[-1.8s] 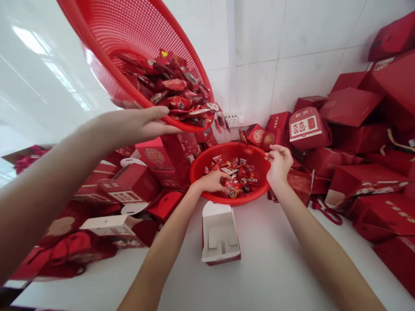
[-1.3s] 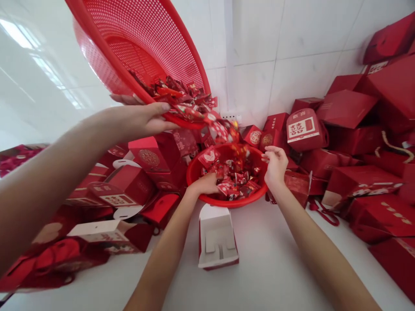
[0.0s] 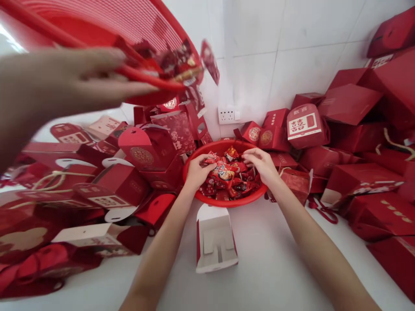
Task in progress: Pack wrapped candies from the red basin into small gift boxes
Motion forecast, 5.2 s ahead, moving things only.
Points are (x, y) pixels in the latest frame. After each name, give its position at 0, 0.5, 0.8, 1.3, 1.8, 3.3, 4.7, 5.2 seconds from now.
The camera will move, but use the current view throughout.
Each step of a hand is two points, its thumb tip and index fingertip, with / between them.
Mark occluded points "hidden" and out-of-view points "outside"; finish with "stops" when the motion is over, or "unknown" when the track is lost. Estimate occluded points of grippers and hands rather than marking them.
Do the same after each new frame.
large red walnut cookie packet: (224, 171) (229, 170) (234, 166) (235, 173) (236, 172) (250, 156) (247, 158) (247, 158)
left hand: (217, 164)/(214, 159) (222, 169)/(218, 161) (215, 166)/(213, 159) (222, 168)/(218, 162) (220, 162)/(216, 170) (213, 171)/(216, 168) (229, 196)/(234, 191) (223, 180)/(225, 176)
right hand: (243, 155)/(244, 156) (233, 171)/(234, 166) (237, 166)/(239, 160) (238, 169)/(232, 157) (235, 164)/(236, 160) (254, 154)/(254, 147) (245, 153)/(248, 149) (246, 153)/(248, 150)

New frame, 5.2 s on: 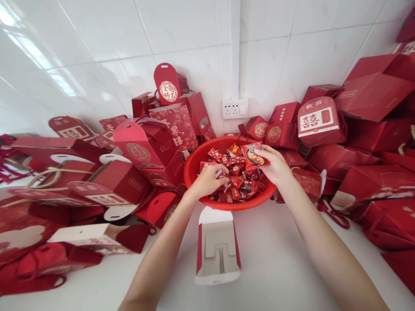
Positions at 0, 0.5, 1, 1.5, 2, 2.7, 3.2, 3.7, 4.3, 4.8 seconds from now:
large red walnut cookie packet: (253, 156) (248, 158) (237, 171) (235, 162) (250, 150) (256, 148) stops
left hand: (227, 179)/(229, 175) (223, 176)/(227, 171) (233, 176)/(232, 167) (231, 170)/(225, 163) (240, 185)/(243, 183) (223, 176)/(236, 171) (233, 174)/(237, 175) (223, 171)/(233, 167) (220, 167)/(230, 170) (228, 172)/(239, 160)
right hand: (252, 151)/(254, 148) (246, 158)/(248, 150) (237, 174)/(234, 159) (236, 172)/(235, 162) (246, 157)/(252, 151) (251, 153)/(256, 147) stops

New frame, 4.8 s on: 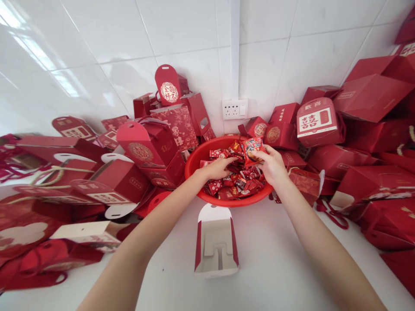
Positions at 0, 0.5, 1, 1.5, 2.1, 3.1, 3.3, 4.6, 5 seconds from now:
large red walnut cookie packet: (254, 149) (253, 150) (253, 149) (246, 151) (249, 149) (270, 144) (269, 144) stops
red candy packet with gold emblem: hidden hidden (232, 162) (226, 151) (237, 153) (256, 145) (255, 145) stops
left hand: (227, 172)/(238, 160) (233, 168)/(233, 173) (232, 157)/(231, 163) (226, 154)/(224, 147) (233, 165)/(235, 161) (231, 186)/(234, 184) (233, 189)/(241, 178) (232, 168)/(236, 163) (227, 170)/(233, 166)
right hand: (250, 152)/(255, 148) (251, 152)/(255, 147) (251, 151)/(255, 147) (243, 156)/(248, 148) (243, 155)/(249, 146) (261, 147)/(269, 143) (260, 147)/(268, 144) stops

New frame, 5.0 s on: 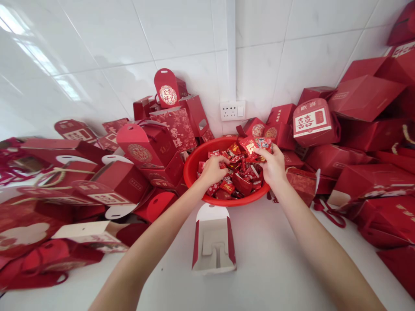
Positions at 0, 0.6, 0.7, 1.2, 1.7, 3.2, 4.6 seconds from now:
large red walnut cookie packet: (262, 144) (262, 145) (262, 145) (261, 144) (261, 144) (257, 145) (247, 151)
red candy packet with gold emblem: (249, 147) (249, 147) (248, 147) (248, 147) (248, 147) (243, 150) (227, 158)
small dark red wrapped candy: hidden hidden hidden hidden (227, 161) (227, 156) (203, 165)
left hand: (225, 170)/(231, 166) (231, 197)/(242, 194) (231, 200)/(237, 199) (239, 183)/(242, 175) (231, 167)/(230, 154) (230, 161)/(233, 151) (214, 176)/(205, 159)
right hand: (254, 148)/(262, 145) (253, 148)/(261, 145) (253, 149)/(261, 144) (253, 148)/(260, 144) (253, 149)/(260, 144) (248, 152)/(256, 144) (236, 159)/(235, 149)

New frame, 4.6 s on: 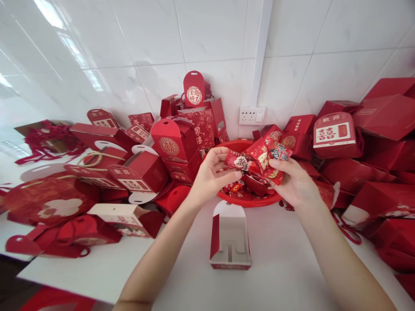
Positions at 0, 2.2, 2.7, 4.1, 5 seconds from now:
small red gift box with white interior: (230, 238) (231, 247) (233, 243) stops
large red walnut cookie packet: (278, 154) (238, 201) (242, 175) (245, 178) (256, 169)
red candy packet with gold emblem: (261, 158) (237, 256) stops
small dark red wrapped candy: (239, 162) (226, 240) stops
left hand: (243, 174)/(232, 157) (218, 222)/(224, 218) (241, 190)/(244, 179) (238, 171)/(233, 174) (249, 181)/(248, 174)
right hand: (267, 160)/(264, 151) (236, 220)/(229, 205) (245, 184)/(248, 171) (257, 165)/(259, 169) (270, 154)/(271, 160)

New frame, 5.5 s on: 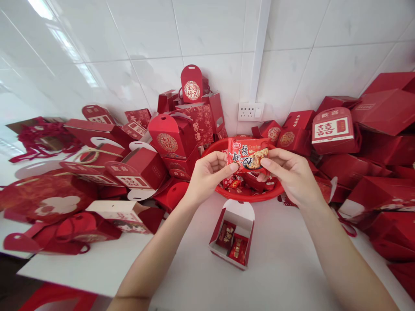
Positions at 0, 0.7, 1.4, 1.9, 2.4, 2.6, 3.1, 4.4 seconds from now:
large red walnut cookie packet: (249, 155) (246, 154) (247, 153) (250, 160) (242, 190) (238, 210) (229, 240) hidden
left hand: (241, 167)/(234, 164) (239, 164)/(231, 163) (236, 162)/(231, 161) (242, 171)/(234, 170) (217, 219)/(220, 217) (214, 211)/(219, 213) (215, 209)/(221, 212) (225, 269)/(234, 237)
right hand: (260, 159)/(258, 159) (261, 158)/(258, 159) (259, 164)/(270, 170) (260, 162)/(265, 165) (250, 190)/(258, 190) (246, 209)/(253, 208) (239, 227)/(244, 233) (248, 234)/(261, 229)

